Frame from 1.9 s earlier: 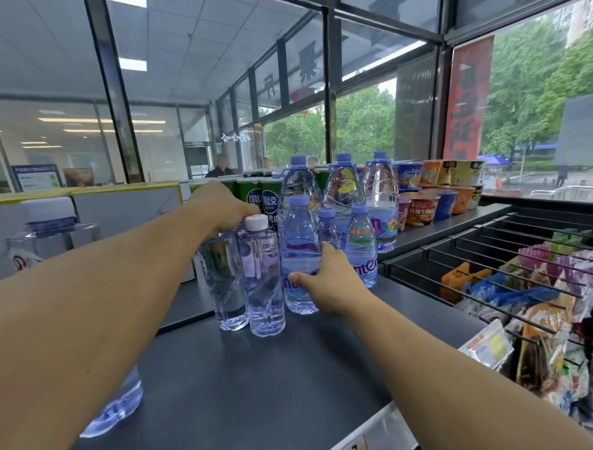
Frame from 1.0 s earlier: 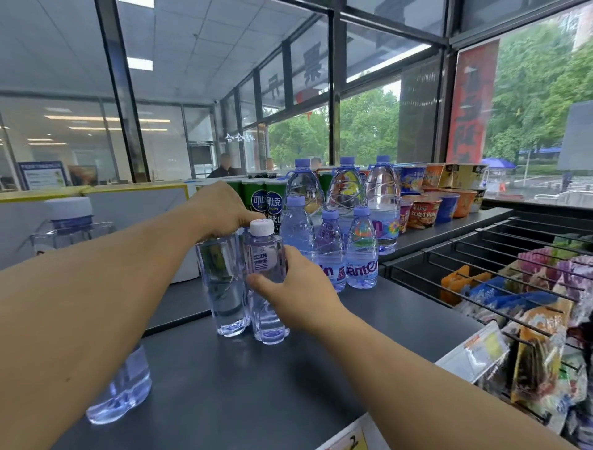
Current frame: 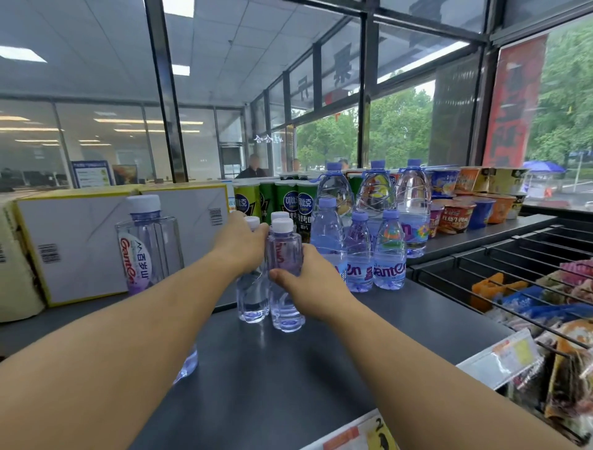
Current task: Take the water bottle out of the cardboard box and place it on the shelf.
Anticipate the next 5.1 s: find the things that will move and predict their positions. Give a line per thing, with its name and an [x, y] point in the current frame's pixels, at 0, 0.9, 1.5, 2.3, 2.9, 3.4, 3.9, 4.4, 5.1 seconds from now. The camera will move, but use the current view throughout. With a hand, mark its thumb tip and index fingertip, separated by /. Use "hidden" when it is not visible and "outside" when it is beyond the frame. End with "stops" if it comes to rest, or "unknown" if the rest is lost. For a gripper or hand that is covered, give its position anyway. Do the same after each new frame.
small clear white-capped water bottle: [252, 274] [211, 282] [221, 279] [217, 274] stops
small clear white-capped water bottle: [285, 276] [245, 273] [252, 269] stops
small clear white-capped water bottle: hidden [274, 256] [285, 256] [288, 260] [296, 261] [294, 238] [294, 238] [294, 238] hidden
left hand: [265, 222]/[250, 222] [209, 224]/[194, 226] [256, 230]/[217, 228] [261, 281]/[199, 250] [263, 297]/[191, 272] [311, 282]/[296, 263] unknown
right hand: [271, 270]/[288, 255] [231, 286]/[264, 268] [243, 291]/[274, 269] [282, 263]/[304, 236] [295, 273]/[305, 252] [344, 279]/[363, 242] unknown

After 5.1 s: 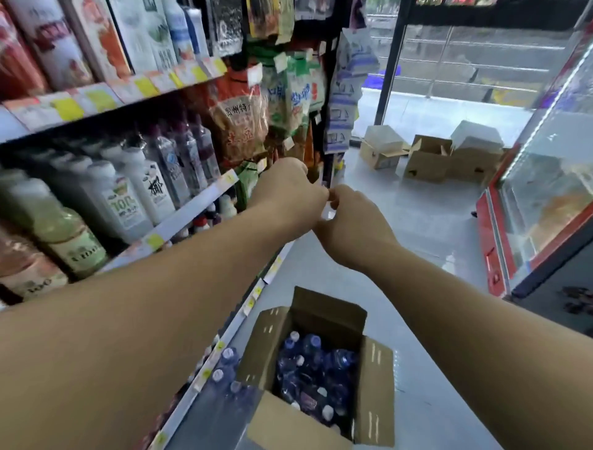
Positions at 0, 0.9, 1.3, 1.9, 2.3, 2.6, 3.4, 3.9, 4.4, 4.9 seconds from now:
small blue-capped water bottle: hidden hidden [298, 362] [290, 329] [273, 241] [239, 40] hidden outside outside outside
small blue-capped water bottle: [313, 353] [313, 353] [314, 358] [311, 329] [313, 241] outside hidden outside outside outside
left hand: [322, 187]/[312, 180] [302, 339]/[298, 337] [296, 355]/[295, 339] [296, 313]/[290, 306] [284, 209]/[275, 207] outside unknown
right hand: [312, 213]/[324, 200] [313, 340]/[317, 323] [313, 347]/[309, 332] [308, 312]/[309, 305] [302, 210]/[322, 210] outside unknown

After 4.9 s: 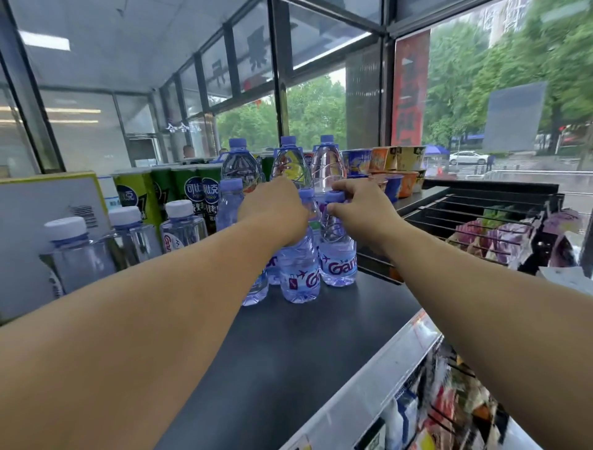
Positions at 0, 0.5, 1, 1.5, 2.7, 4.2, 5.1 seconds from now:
left hand: [301, 208]/[292, 201] [302, 218]/[294, 190] [323, 211]/[316, 189] [500, 426]/[493, 446] unknown
right hand: [329, 207]/[331, 185] [331, 206]/[333, 194] [367, 213]/[375, 181] [590, 389]/[536, 319] unknown

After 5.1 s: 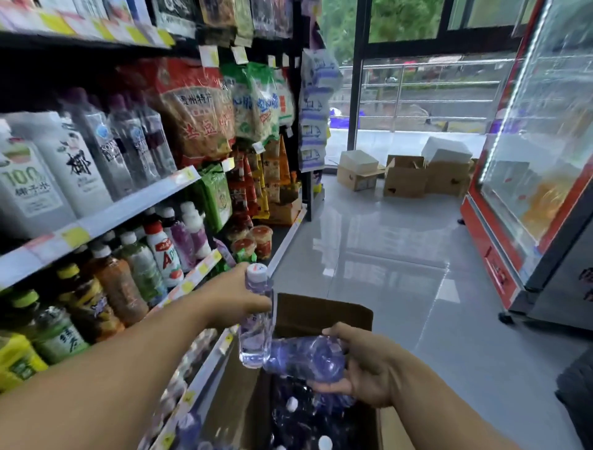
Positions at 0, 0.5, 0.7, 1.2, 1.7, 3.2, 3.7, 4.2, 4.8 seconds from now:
small clear white-capped water bottle: [256, 316] [194, 111] outside hidden hidden hidden hidden hidden outside
tall clear square water bottle: [304, 358] [268, 106] outside outside outside outside outside outside outside
left hand: [273, 303]/[264, 282] [206, 53]/[169, 33] outside unknown
right hand: [318, 338]/[312, 348] [273, 43]/[249, 94] outside unknown

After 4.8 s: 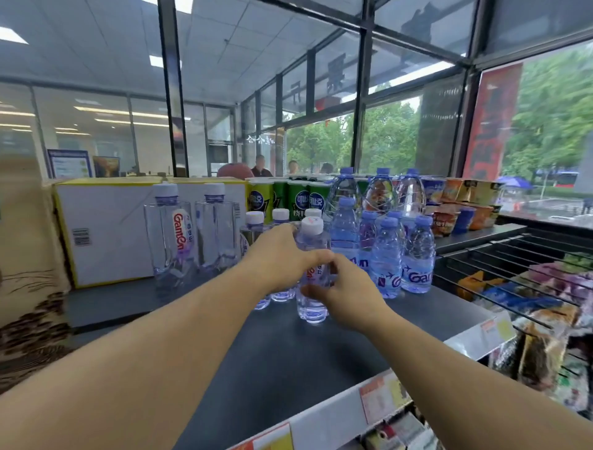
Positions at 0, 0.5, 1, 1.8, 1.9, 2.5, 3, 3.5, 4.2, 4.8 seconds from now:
small clear white-capped water bottle: [312, 271] [320, 262] [318, 263] [327, 265] stops
left hand: [333, 253]/[308, 244] [298, 270]/[278, 258] [302, 278]/[281, 262] [404, 336]/[377, 330] [462, 383]/[419, 360] unknown
right hand: [302, 287]/[315, 265] [309, 274]/[318, 262] [307, 273]/[321, 260] [448, 338]/[452, 305] [494, 387]/[490, 342] outside outside outside outside outside

